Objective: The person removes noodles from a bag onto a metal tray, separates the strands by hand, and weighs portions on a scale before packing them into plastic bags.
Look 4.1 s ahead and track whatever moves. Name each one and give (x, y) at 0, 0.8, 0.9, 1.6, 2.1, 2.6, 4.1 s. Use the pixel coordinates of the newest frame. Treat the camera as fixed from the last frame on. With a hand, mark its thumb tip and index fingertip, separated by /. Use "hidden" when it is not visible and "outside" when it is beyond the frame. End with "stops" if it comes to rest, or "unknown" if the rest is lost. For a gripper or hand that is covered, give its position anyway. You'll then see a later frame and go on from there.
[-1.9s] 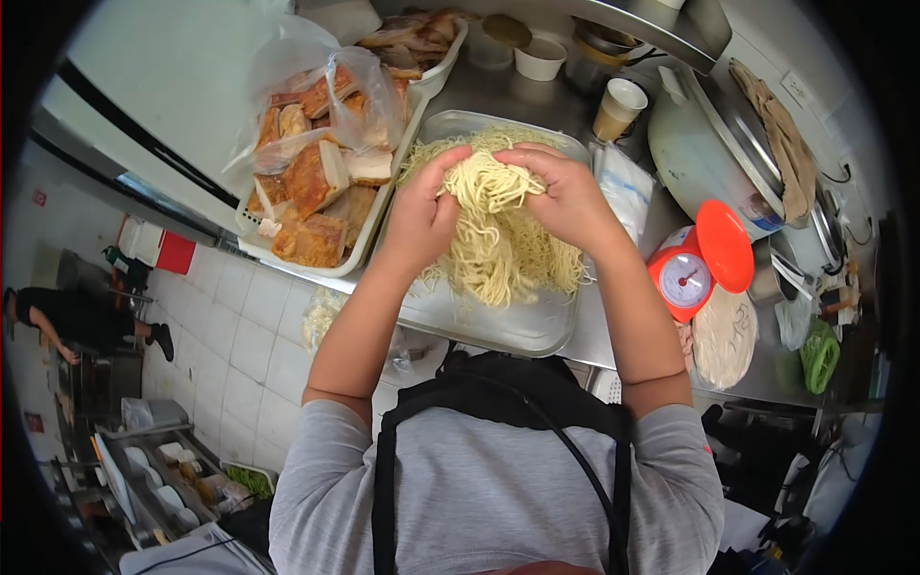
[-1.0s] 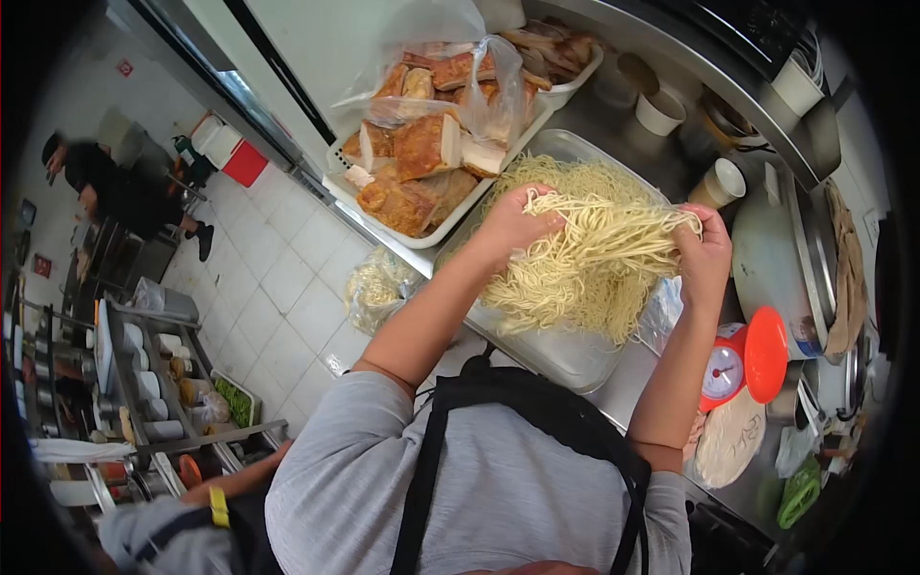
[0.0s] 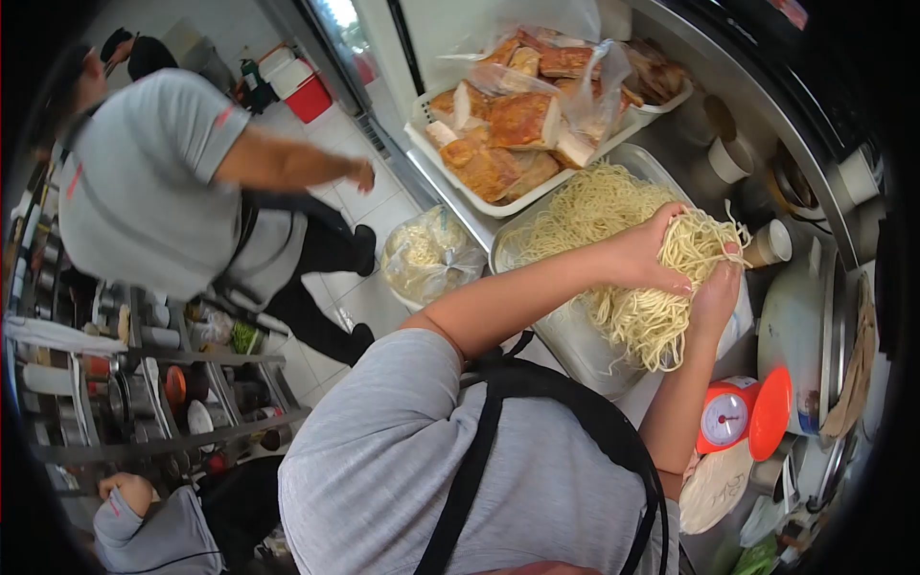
large clump of yellow noodles: (673, 276) (699, 254) (709, 249) (698, 194) (696, 249) (660, 221) (633, 248)
left hand: (680, 288)/(680, 204) (605, 220)/(600, 190) (603, 213)/(600, 197) (682, 156)/(671, 116) (656, 246)/(677, 216) (647, 148)/(659, 124) (605, 261)/(612, 238)
right hand: (717, 247)/(713, 230) (795, 253)/(811, 228) (814, 239)/(831, 219) (716, 233)/(729, 200) (730, 252)/(736, 212) (675, 302)/(686, 288) (627, 277)/(642, 266)

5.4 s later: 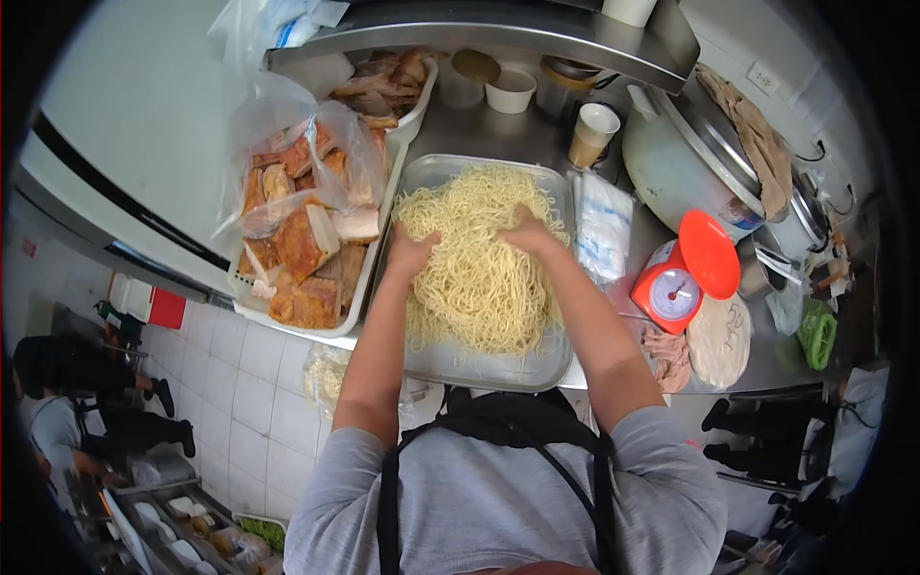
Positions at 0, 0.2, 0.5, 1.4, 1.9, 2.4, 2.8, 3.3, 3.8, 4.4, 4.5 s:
large clump of yellow noodles: (471, 252) (474, 249) (477, 258) (493, 262) stops
pink cloth: (666, 356) (666, 356) (666, 356) (683, 349) (705, 351) (717, 351) (735, 349) (767, 355) stops
clear plastic bag: hidden hidden hidden hidden hidden (616, 233) (617, 237) (622, 252) (596, 249) (654, 269) (658, 271)
left hand: (434, 235)/(401, 218) (450, 214)/(442, 190) (459, 218)/(443, 194) (496, 259)/(479, 201) (657, 354)/(670, 346) (605, 244)/(594, 230) (597, 240)/(592, 240) (597, 261)/(594, 263) (569, 232)/(572, 231) (629, 230)/(629, 229) (635, 229)/(635, 228)
right hand: (501, 235)/(519, 207) (487, 227)/(493, 199) (501, 242)/(505, 207) (664, 354)/(671, 346) (671, 378)/(677, 356) (673, 377)/(677, 357) (649, 376)/(662, 350) (614, 325)/(630, 293) (596, 294)/(624, 247) (674, 267)/(687, 241) (679, 263)/(682, 254)

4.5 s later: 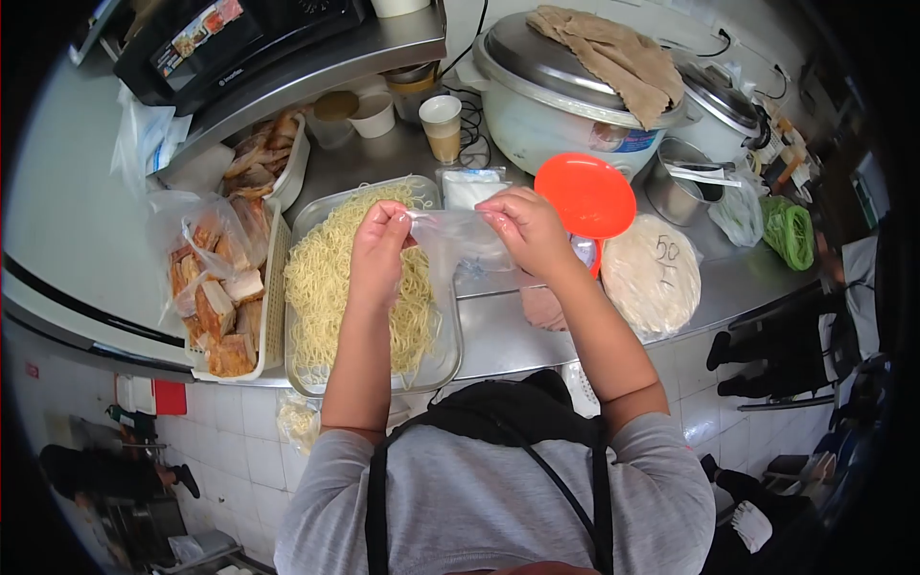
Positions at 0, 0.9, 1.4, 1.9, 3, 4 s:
pink cloth: (542, 308) (542, 308) (542, 308) (545, 311) (608, 308) (608, 308)
clear plastic bag: (456, 241) (514, 301) (535, 286) (528, 275) (525, 279) (520, 258)
left hand: (404, 213)/(407, 212) (525, 263)/(521, 264) (520, 272)/(519, 258) (512, 280)/(501, 248) (532, 333)/(533, 329) (466, 250)/(462, 239)
right hand: (485, 223)/(487, 212) (535, 282)/(537, 279) (568, 278)/(572, 278) (581, 329)/(572, 316) (526, 244)/(506, 237) (500, 242)/(498, 234)

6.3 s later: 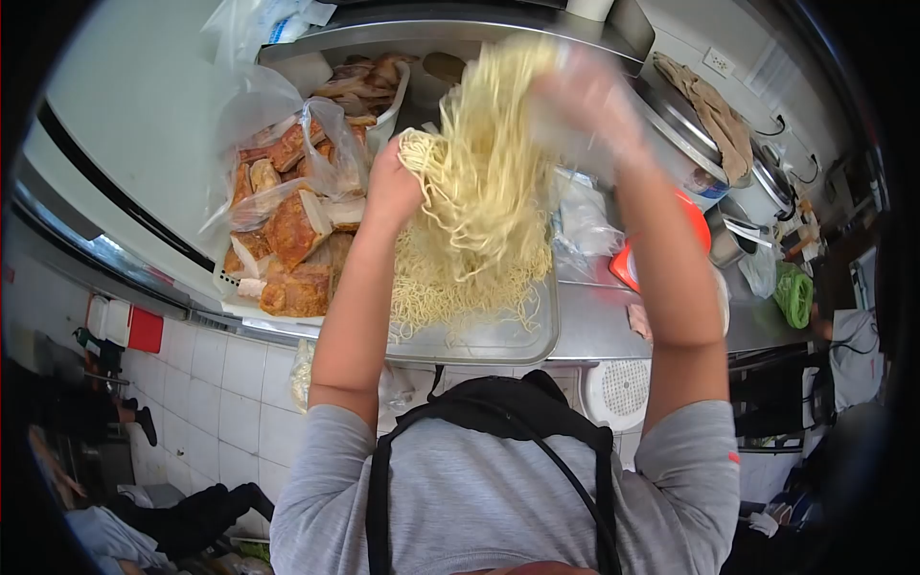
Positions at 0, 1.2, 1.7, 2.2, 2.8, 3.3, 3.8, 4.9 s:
portion of yellow noodles: (489, 144) (471, 76) (482, 69) (527, 53) (496, 71) hidden hidden (688, 206)
clear plastic bag: (582, 103) (547, 99) (546, 65) (624, 27) (559, 56) hidden hidden (728, 224)
left hand: (432, 151)/(438, 141) (483, 68)/(492, 59) (489, 138)/(495, 119) (456, 41)/(466, 58) (454, 14)/(464, 14) unknown
right hand: (527, 99)/(531, 89) (488, 79)/(482, 53) outside outside outside unknown

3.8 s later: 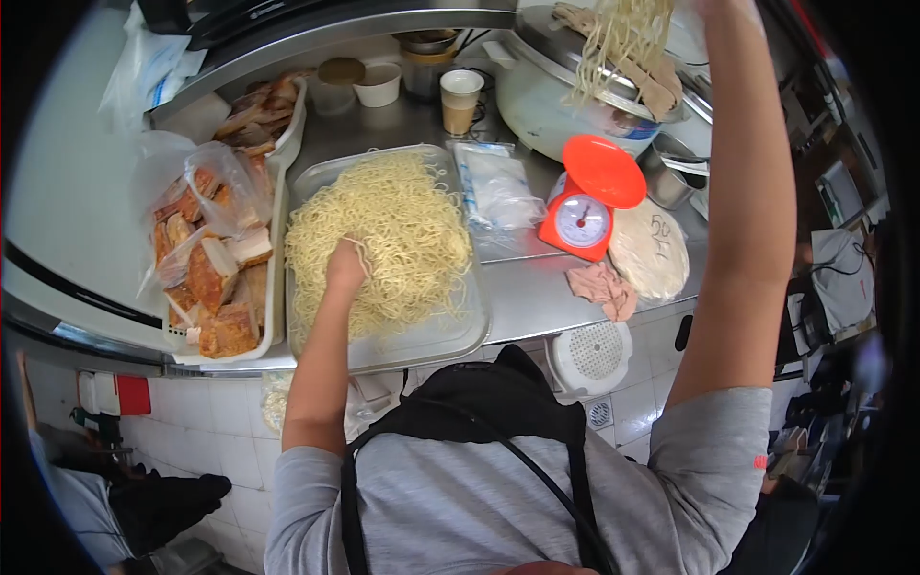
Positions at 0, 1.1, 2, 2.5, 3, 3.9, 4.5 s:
portion of yellow noodles: hidden (612, 152) (570, 171) (583, 174) (590, 174) stops
small bunch of noodle strands: hidden hidden hidden hidden hidden (361, 148) (346, 170)
clear plastic bag: hidden (656, 162) (626, 174) (653, 168) (691, 168) (497, 214) (398, 148)

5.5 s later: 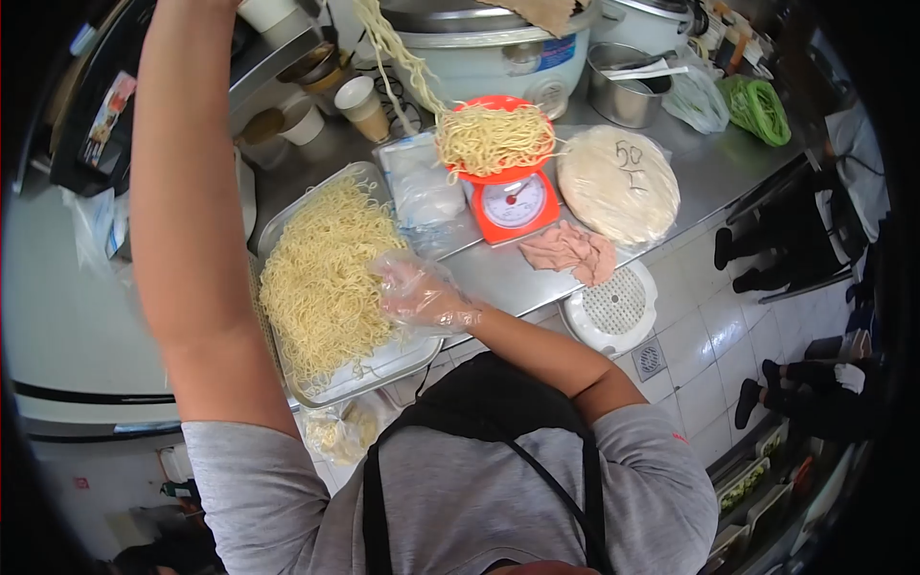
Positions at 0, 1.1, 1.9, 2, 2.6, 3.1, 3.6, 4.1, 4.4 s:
small bunch of noodle strands: (395, 50) (480, 83) (437, 36) (431, 19) (440, 19) (251, 67) (254, 268) hidden hidden
clear plastic bag: (421, 293) (597, 171) (567, 126) (564, 126) (524, 47) (539, 100) (561, 50) (594, 86) (672, 159)
left hand: outside (480, 46)/(465, 17) outside outside outside unknown
right hand: (392, 308)/(382, 267) (555, 171)/(537, 130) (534, 104)/(520, 96) (535, 110)/(515, 96) (463, 25)/(465, 17) (498, 94)/(497, 83) (513, 39)/(498, 16) (554, 80)/(547, 43) (647, 141)/(646, 117)

